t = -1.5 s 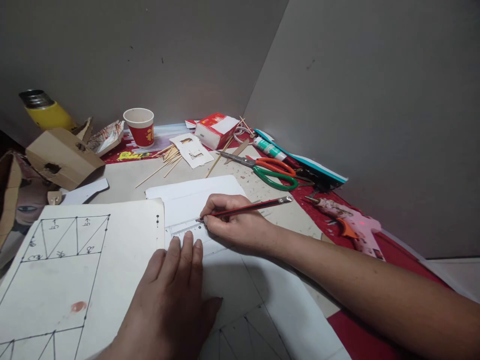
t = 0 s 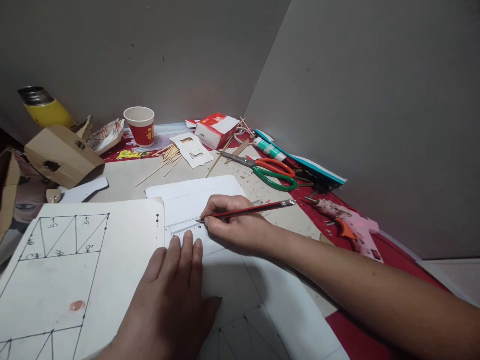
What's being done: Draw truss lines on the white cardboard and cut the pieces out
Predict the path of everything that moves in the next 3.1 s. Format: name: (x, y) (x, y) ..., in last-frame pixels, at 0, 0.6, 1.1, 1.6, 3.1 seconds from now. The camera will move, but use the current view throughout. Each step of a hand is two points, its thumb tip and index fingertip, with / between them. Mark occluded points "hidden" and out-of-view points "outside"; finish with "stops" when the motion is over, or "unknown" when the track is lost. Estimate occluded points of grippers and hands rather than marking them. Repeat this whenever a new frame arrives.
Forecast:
red and black pencil: (247, 210) (274, 215) (290, 238) (306, 248) (301, 226)
clear plastic ruler: (204, 234) (209, 232) (216, 231) (220, 235) (219, 219)
left hand: (216, 285)/(199, 244) (213, 283)/(198, 245) (201, 292)/(197, 257) (202, 298)/(205, 253) (221, 296)/(220, 243)
right hand: (211, 221)/(205, 225) (213, 189)/(199, 194) (257, 235)/(242, 211) (277, 233)/(253, 220) (283, 209)/(258, 203)

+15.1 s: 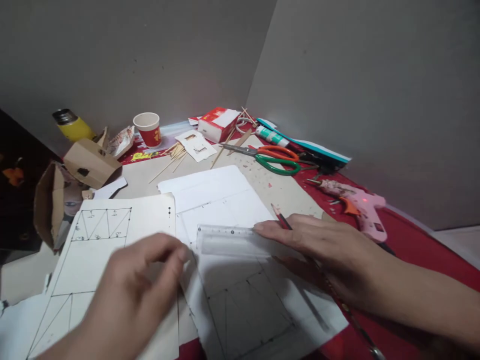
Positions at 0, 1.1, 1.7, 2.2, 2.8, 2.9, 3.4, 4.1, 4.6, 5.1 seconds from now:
red and black pencil: (321, 277) (286, 247) (286, 244) (287, 246) (286, 246) (286, 246) (285, 246) (285, 246) (286, 246) (263, 201)
clear plastic ruler: (241, 242) (228, 241) (226, 241) (228, 240) (226, 241) (226, 241) (226, 241) (226, 240) (226, 239) (224, 245)
left hand: (183, 251)/(190, 258) (235, 336)/(221, 269) (222, 326)/(220, 265) (233, 333)/(220, 266) (237, 333)/(221, 268) (237, 332)/(221, 268) (236, 335)/(221, 267) (222, 327)/(220, 266) (220, 324)/(220, 266) (229, 329)/(221, 266)
right hand: (287, 249)/(258, 233) (261, 238)/(240, 232) (259, 239)/(243, 229) (260, 237)/(245, 228) (260, 236)/(245, 229) (261, 236)/(244, 228) (259, 236)/(243, 230) (259, 238)/(244, 230) (260, 235)/(243, 226) (210, 221)/(213, 236)

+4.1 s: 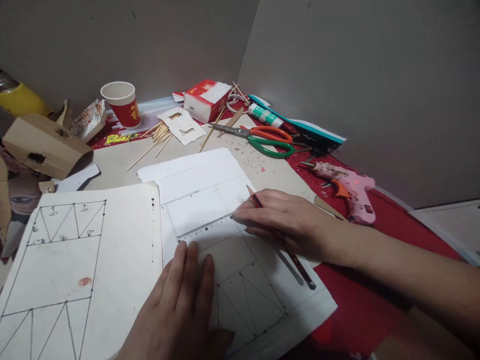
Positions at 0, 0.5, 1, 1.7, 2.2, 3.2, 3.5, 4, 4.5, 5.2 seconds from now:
red and black pencil: (279, 236) (279, 236) (259, 188) (238, 194) (237, 196) (239, 194) (304, 235) (303, 234) (308, 232) (312, 218)
clear plastic ruler: (215, 232) (215, 231) (213, 237) (211, 239) (211, 240) (212, 240) (214, 231) (221, 230) (228, 228) (236, 219)
left hand: (212, 321)/(209, 261) (210, 319)/(209, 261) (219, 323)/(210, 261) (227, 324)/(211, 260) (224, 327)/(210, 262) (224, 324)/(212, 259) (224, 327)/(210, 262) (208, 314)/(209, 261) (213, 311)/(220, 259) (227, 298)/(231, 246)
right hand: (251, 228)/(235, 220) (252, 225)/(234, 216) (195, 216)/(200, 231) (192, 224)/(206, 228) (192, 225)/(205, 230) (190, 227)/(204, 230) (228, 215)/(219, 215) (270, 224)/(253, 207) (295, 214)/(261, 209) (298, 204)/(269, 201)

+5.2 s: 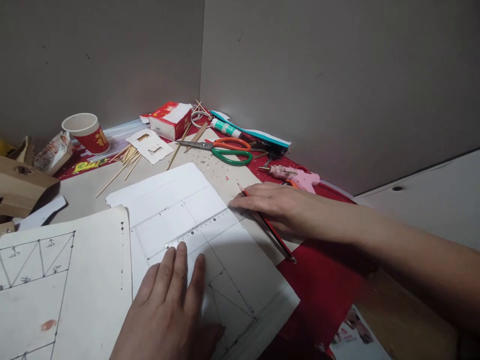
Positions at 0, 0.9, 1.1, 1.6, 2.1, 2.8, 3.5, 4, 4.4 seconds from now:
red and black pencil: (265, 223) (268, 216) (269, 216) stops
clear plastic ruler: (204, 233) (211, 226) (212, 225) (213, 225) (216, 223) stops
left hand: (204, 315)/(201, 261) (211, 315)/(204, 261) (210, 315)/(204, 261) (206, 315)/(203, 262) (200, 311)/(205, 262) (202, 310)/(209, 260) stops
right hand: (253, 211)/(231, 211) (256, 205)/(235, 205) (257, 205)/(235, 204) (259, 203)/(237, 203) stops

